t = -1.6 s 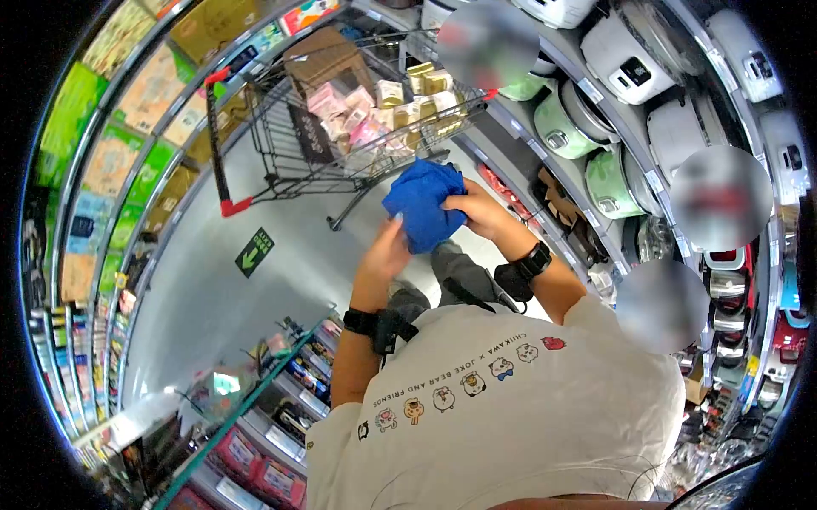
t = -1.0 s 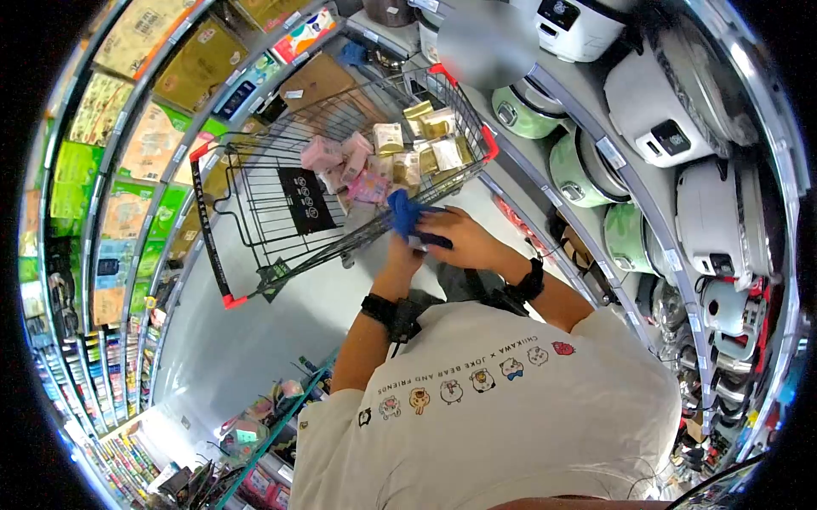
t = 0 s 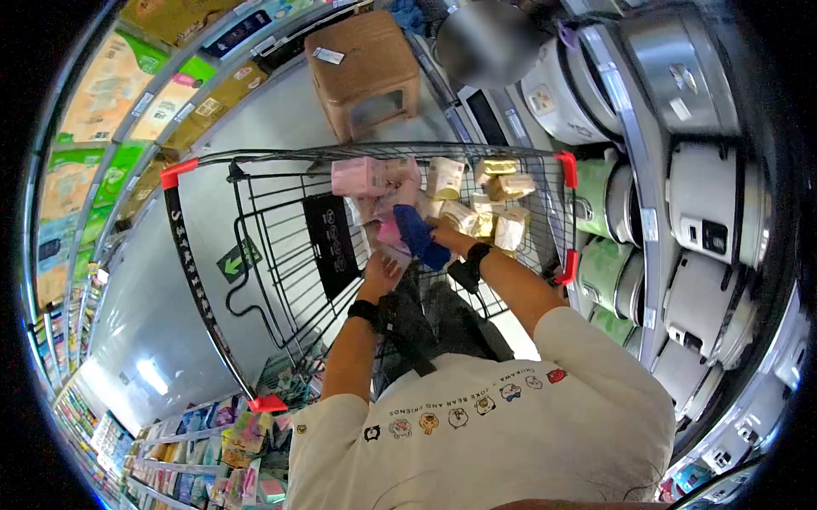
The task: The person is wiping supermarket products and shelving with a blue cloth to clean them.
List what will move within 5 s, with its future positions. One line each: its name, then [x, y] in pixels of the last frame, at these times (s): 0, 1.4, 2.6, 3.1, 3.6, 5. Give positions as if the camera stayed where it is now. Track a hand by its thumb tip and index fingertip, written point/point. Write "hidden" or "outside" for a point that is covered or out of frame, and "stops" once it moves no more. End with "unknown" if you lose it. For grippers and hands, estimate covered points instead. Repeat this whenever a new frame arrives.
blue cloth: [420, 237] [404, 253] outside outside outside outside
bright pink sanitary pad pack: [389, 231] [399, 229] outside outside outside outside
left hand: [378, 250]/[384, 252] [397, 244]/[410, 232] outside outside outside outside
right hand: [424, 238]/[420, 224] [416, 252]/[401, 236] outside outside outside outside

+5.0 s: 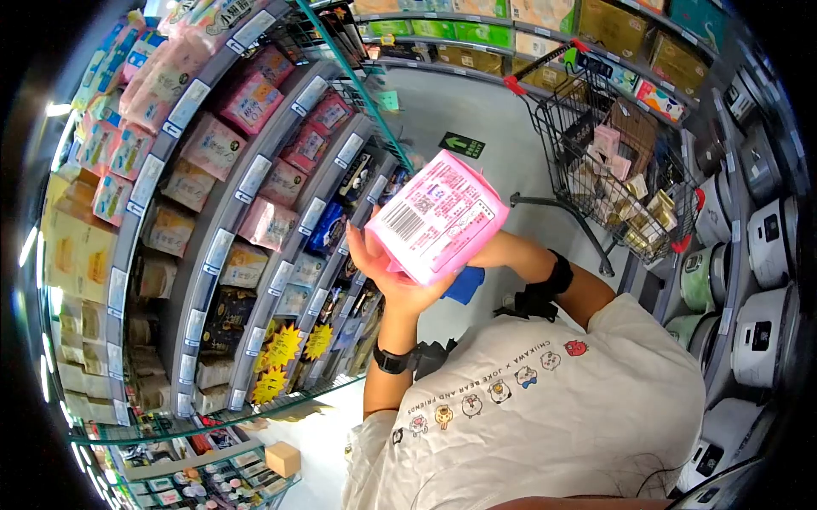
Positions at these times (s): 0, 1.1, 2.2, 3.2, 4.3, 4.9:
blue cloth: [465, 283] [478, 173] [430, 162] [318, 81] [316, 85] [374, 107]
bright pink sanitary pad pack: [437, 218] [397, 192] [380, 139] [292, 64] stops
left hand: [463, 260]/[339, 227] [396, 215]/[379, 192] [397, 155]/[344, 139] [290, 87]/[250, 84] [291, 78]/[272, 68] [358, 107]/[353, 82]
right hand: [440, 260]/[420, 227] [469, 201]/[458, 142] [407, 146]/[393, 129] [321, 70]/[324, 37] [306, 81]/[296, 58] [374, 125]/[369, 97]

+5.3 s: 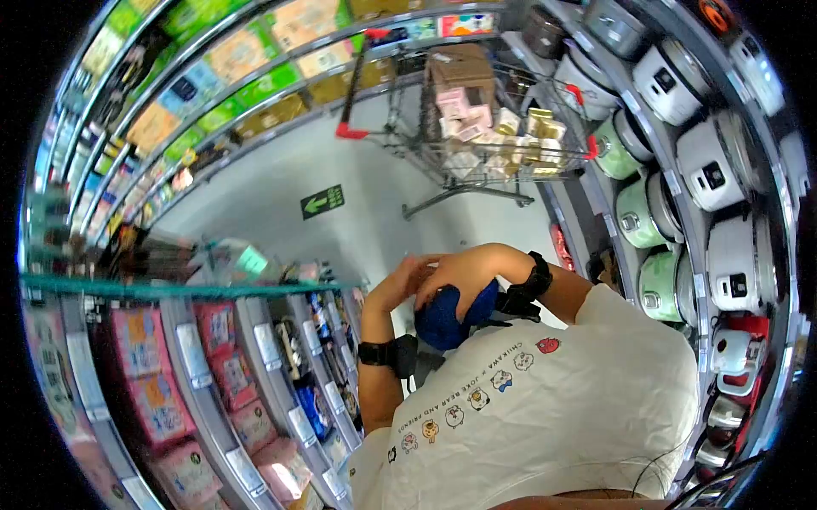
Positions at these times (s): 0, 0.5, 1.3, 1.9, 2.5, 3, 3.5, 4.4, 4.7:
blue cloth: [449, 315] [581, 204] [601, 162] [551, 137] [538, 141] [551, 130] [553, 116] [554, 68] [555, 54]
gold and white sanitary pad pack: hidden [551, 152] [551, 152] [551, 152] [537, 155] [534, 147] [536, 111] [527, 33] [519, 39]
left hand: [410, 249]/[443, 257] [585, 206]/[584, 206] [594, 166]/[600, 159] [544, 134]/[544, 128] [535, 142]/[538, 148] [542, 136]/[552, 151] [562, 115]/[552, 116] [555, 63]/[548, 48] [554, 80]/[551, 57]
right hand: [458, 316]/[417, 306] [595, 202]/[597, 187] [605, 170]/[608, 161] [559, 142]/[562, 141] [545, 148]/[550, 148] [550, 131]/[552, 134] [551, 117]/[548, 122] [552, 78]/[542, 70] [557, 66]/[535, 57]

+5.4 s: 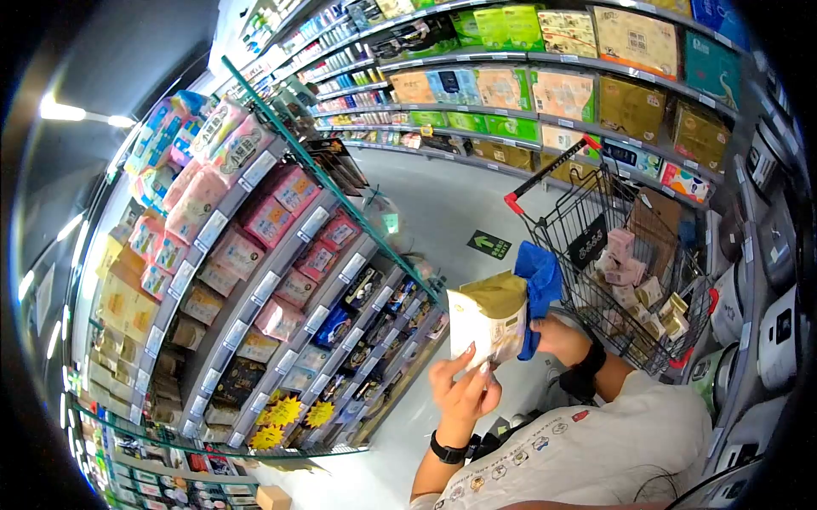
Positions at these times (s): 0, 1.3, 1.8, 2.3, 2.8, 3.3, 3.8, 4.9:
blue cloth: [537, 286] [488, 205] [441, 219] [415, 229] [446, 218] [453, 227] [401, 226] [372, 307]
gold and white sanitary pad pack: [488, 321] [461, 224] [406, 236] [404, 244] [428, 254] [428, 254] [430, 239] [435, 217]
left hand: [485, 375]/[486, 362] [470, 239]/[434, 213] [423, 256]/[391, 221] [429, 268]/[394, 222] [424, 281]/[426, 231] [399, 255]/[425, 239] [410, 241]/[402, 235] [296, 341]/[330, 361]
right hand: [530, 325]/[503, 305] [481, 229]/[481, 212] [438, 241]/[442, 228] [441, 242]/[417, 221] [458, 237]/[446, 222] [451, 249]/[461, 210] [446, 253]/[450, 215] [457, 232]/[466, 194]

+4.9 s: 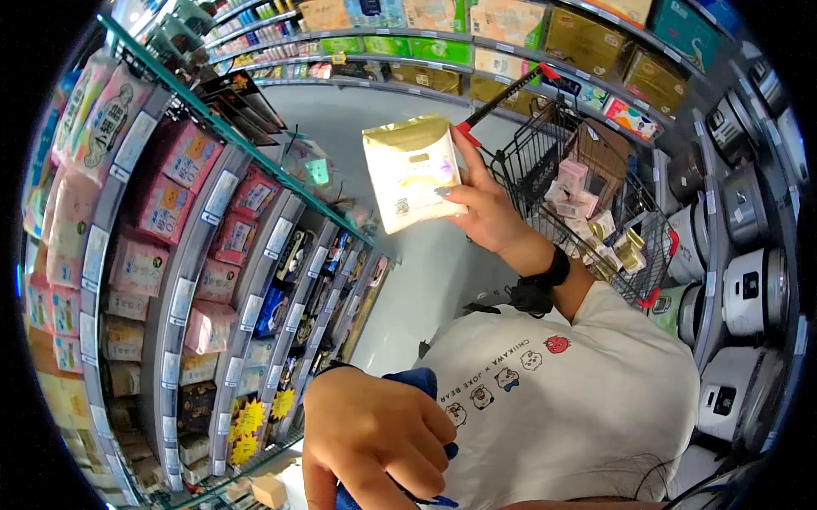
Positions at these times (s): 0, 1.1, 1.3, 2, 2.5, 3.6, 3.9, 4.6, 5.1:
blue cloth: [411, 414] [400, 276] [412, 269] [432, 260] [433, 263] [408, 284] [402, 308] [442, 308] [443, 305]
gold and white sanitary pad pack: [412, 172] [399, 188] [399, 186] [397, 185] [401, 187] [380, 204] [380, 227] [432, 225] [432, 224]
left hand: outside [398, 231]/[399, 208] [402, 225]/[407, 205] [408, 213]/[412, 195] [413, 217]/[416, 201] [379, 243]/[365, 206] [356, 266]/[379, 244] [417, 264]/[429, 231] [422, 262]/[429, 226]
right hand: [450, 194]/[450, 134] [434, 222]/[442, 136] [434, 214]/[442, 137] [438, 198]/[434, 137] [432, 210]/[427, 160] [419, 259]/[408, 218] [498, 319]/[475, 304] [686, 467]/[701, 485] [718, 442]/[735, 455]

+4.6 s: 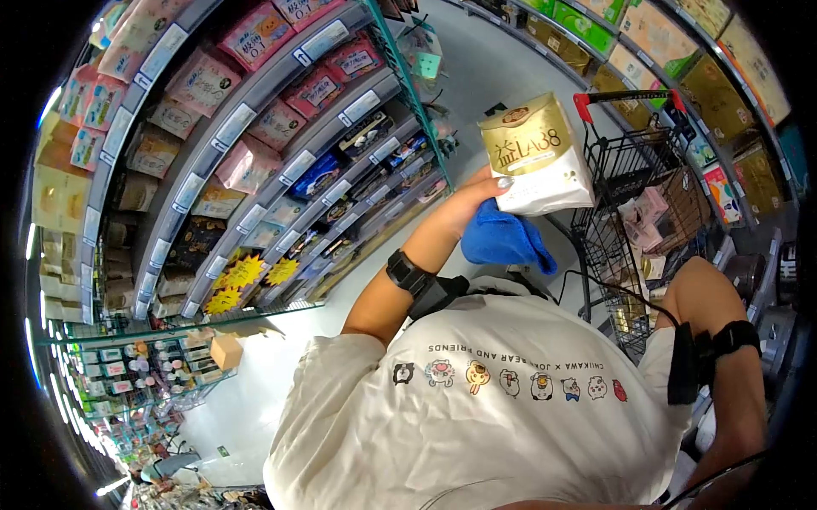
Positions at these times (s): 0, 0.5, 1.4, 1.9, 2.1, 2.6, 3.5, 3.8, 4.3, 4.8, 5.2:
blue cloth: [504, 240] [508, 238] [521, 228] [501, 217] [498, 215] [496, 232] [504, 250] [483, 246] [325, 329] [256, 355] [220, 316]
gold and white sanitary pad pack: [536, 156] [536, 155] [548, 150] [512, 127] [501, 122] [500, 135] [495, 157] [463, 158] [310, 221] [233, 293] [210, 264]
left hand: [506, 182]/[527, 161] [512, 183]/[529, 157] [529, 180]/[535, 150] [487, 165]/[486, 121] [484, 160]/[478, 119] [478, 175]/[481, 134] [482, 202]/[474, 157] [474, 209]/[447, 167] [315, 306]/[262, 250] [252, 343]/[211, 304] [221, 308]/[197, 268]

